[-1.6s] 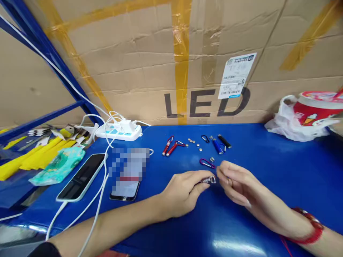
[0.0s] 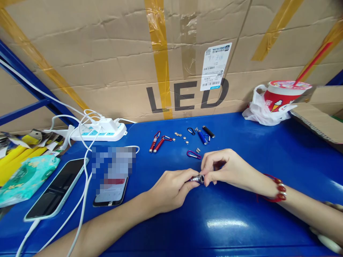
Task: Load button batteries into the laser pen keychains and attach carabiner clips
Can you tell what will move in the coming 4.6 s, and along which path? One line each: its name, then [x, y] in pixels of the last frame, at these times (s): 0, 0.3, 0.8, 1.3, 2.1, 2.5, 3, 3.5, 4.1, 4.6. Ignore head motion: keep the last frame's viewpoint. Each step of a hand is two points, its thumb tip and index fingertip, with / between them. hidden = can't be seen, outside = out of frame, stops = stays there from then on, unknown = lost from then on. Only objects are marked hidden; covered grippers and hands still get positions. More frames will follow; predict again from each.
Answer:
purple laser pen body: [194, 179] [195, 178] [191, 170] [189, 169] [192, 176] [191, 173] [189, 171] [192, 174] stops
silver pen end cap: [202, 179] [201, 176] [198, 169] [194, 167] [197, 176] [195, 172] [195, 169] [197, 172] [197, 174] [200, 174]
left hand: [197, 181]/[203, 185] [197, 181]/[199, 182] [194, 173]/[198, 173] [191, 171]/[196, 171] [194, 178]/[202, 172] [192, 174]/[199, 175] [191, 172]/[199, 173] [193, 176]/[201, 177] [192, 177]/[204, 176] [195, 177]/[207, 172]
right hand: [199, 183]/[206, 181] [197, 180]/[201, 177] [196, 170]/[195, 169] [197, 167]/[195, 167] [199, 181]/[206, 184] [198, 176]/[205, 180] [192, 173]/[194, 166] [197, 177]/[196, 174] [196, 180]/[196, 174] [200, 183]/[198, 173]

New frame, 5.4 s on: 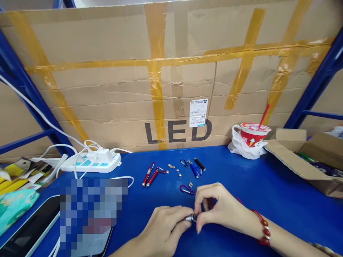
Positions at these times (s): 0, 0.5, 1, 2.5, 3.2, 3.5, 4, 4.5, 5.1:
purple laser pen body: [188, 218] [189, 217] [189, 222] [172, 199] [178, 204] [183, 206] [184, 208] [176, 206] [177, 204]
silver pen end cap: [194, 218] [194, 216] hidden [196, 197] hidden hidden hidden [197, 196] hidden
left hand: [191, 218]/[196, 225] [186, 217]/[192, 224] [183, 221]/[191, 225] [175, 199]/[177, 204] [183, 204]/[189, 205] [184, 208]/[189, 210] [184, 209]/[192, 208] [178, 208]/[183, 202] [178, 208]/[184, 199]
right hand: [193, 231]/[198, 219] [191, 217]/[199, 223] [183, 220]/[200, 241] [197, 222]/[197, 217] [194, 206]/[182, 205] [192, 198]/[188, 193] [192, 192]/[189, 188] [195, 185]/[192, 185] [192, 198]/[191, 199]

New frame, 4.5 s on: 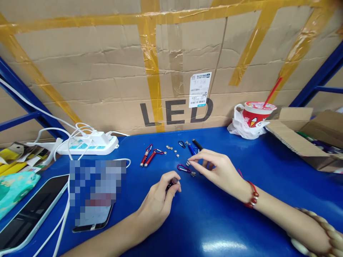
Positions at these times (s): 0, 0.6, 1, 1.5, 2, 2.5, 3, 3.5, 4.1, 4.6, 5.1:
purple laser pen body: [172, 183] [173, 181] [172, 183] [174, 183] [176, 185] [176, 185] [176, 181] [170, 173] [170, 176] [175, 181] [172, 178]
left hand: [174, 184]/[179, 179] [174, 185]/[180, 176] [174, 184]/[176, 178] [176, 184]/[177, 173] [178, 186]/[183, 182] [178, 185]/[183, 184] [177, 181]/[182, 180] [170, 175]/[174, 173] [175, 180]/[175, 174] [177, 182]/[183, 185] [176, 179]/[180, 180]
right hand: [192, 164]/[189, 163] [188, 175]/[187, 176] [189, 177]/[188, 177] [188, 173]/[183, 168] [186, 187]/[180, 181] [187, 188]/[184, 184] [185, 185]/[188, 184] [187, 178]/[181, 170] [187, 178]/[181, 174] [185, 187]/[177, 181] [189, 176]/[186, 168]

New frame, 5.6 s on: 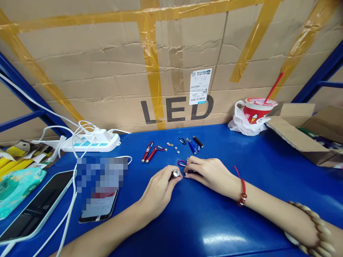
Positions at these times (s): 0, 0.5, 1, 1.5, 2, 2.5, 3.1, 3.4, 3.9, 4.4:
right hand: [186, 174]/[186, 172] [189, 169]/[188, 169] [189, 172]/[187, 168] [199, 174]/[196, 170] [202, 166]/[199, 167] [192, 164]/[186, 161] [187, 176]/[180, 168] [191, 174]/[190, 170] [191, 172]/[193, 172] [191, 174]/[193, 174]

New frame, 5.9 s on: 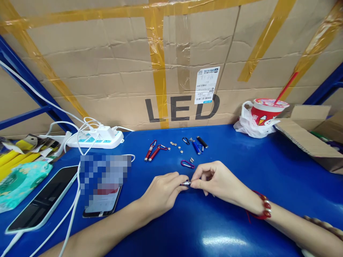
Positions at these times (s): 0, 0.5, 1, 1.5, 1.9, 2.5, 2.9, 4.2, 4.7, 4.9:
purple laser pen body: [184, 184] [185, 182] [184, 177] [186, 184] [185, 185] [184, 181] [184, 180] [184, 177] [184, 185] [185, 186]
left hand: [187, 183]/[189, 186] [186, 181]/[193, 177] [184, 179]/[191, 178] [185, 185]/[194, 186] [185, 187]/[189, 186] [183, 183]/[190, 181] [184, 182]/[188, 182] [182, 178]/[189, 175] [184, 186]/[187, 189] [185, 187]/[187, 191]
right hand: [186, 185]/[193, 186] [188, 185]/[198, 186] [196, 180]/[192, 177] [201, 181]/[194, 183] [188, 184]/[191, 186] [188, 179]/[191, 183] [189, 180]/[192, 180] [193, 182]/[191, 181] [192, 185]/[194, 188] [192, 185]/[194, 188]

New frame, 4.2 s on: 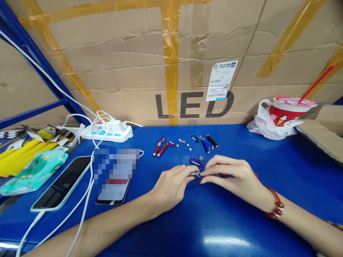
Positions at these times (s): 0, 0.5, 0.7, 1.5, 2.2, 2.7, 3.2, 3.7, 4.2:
purple laser pen body: [193, 174] [193, 182] [194, 183] [194, 175] [192, 177] [194, 182] stops
silver pen end cap: [199, 175] [201, 182] [202, 184] [200, 175] [199, 177] [201, 182] [201, 184] [199, 184] hidden
left hand: [191, 175]/[199, 172] [193, 183]/[196, 186] [194, 184]/[196, 188] [192, 178]/[201, 175] [193, 179]/[199, 180] [195, 183]/[197, 186] [196, 182]/[196, 187] [197, 185]/[199, 187] [195, 184]/[201, 184]
right hand: [205, 180]/[201, 178] [203, 183]/[204, 185] [203, 182]/[204, 186] [198, 178]/[201, 181] [211, 177]/[201, 176] [205, 182]/[203, 184] [200, 182]/[202, 190] [198, 182]/[207, 201] [198, 180]/[203, 197]

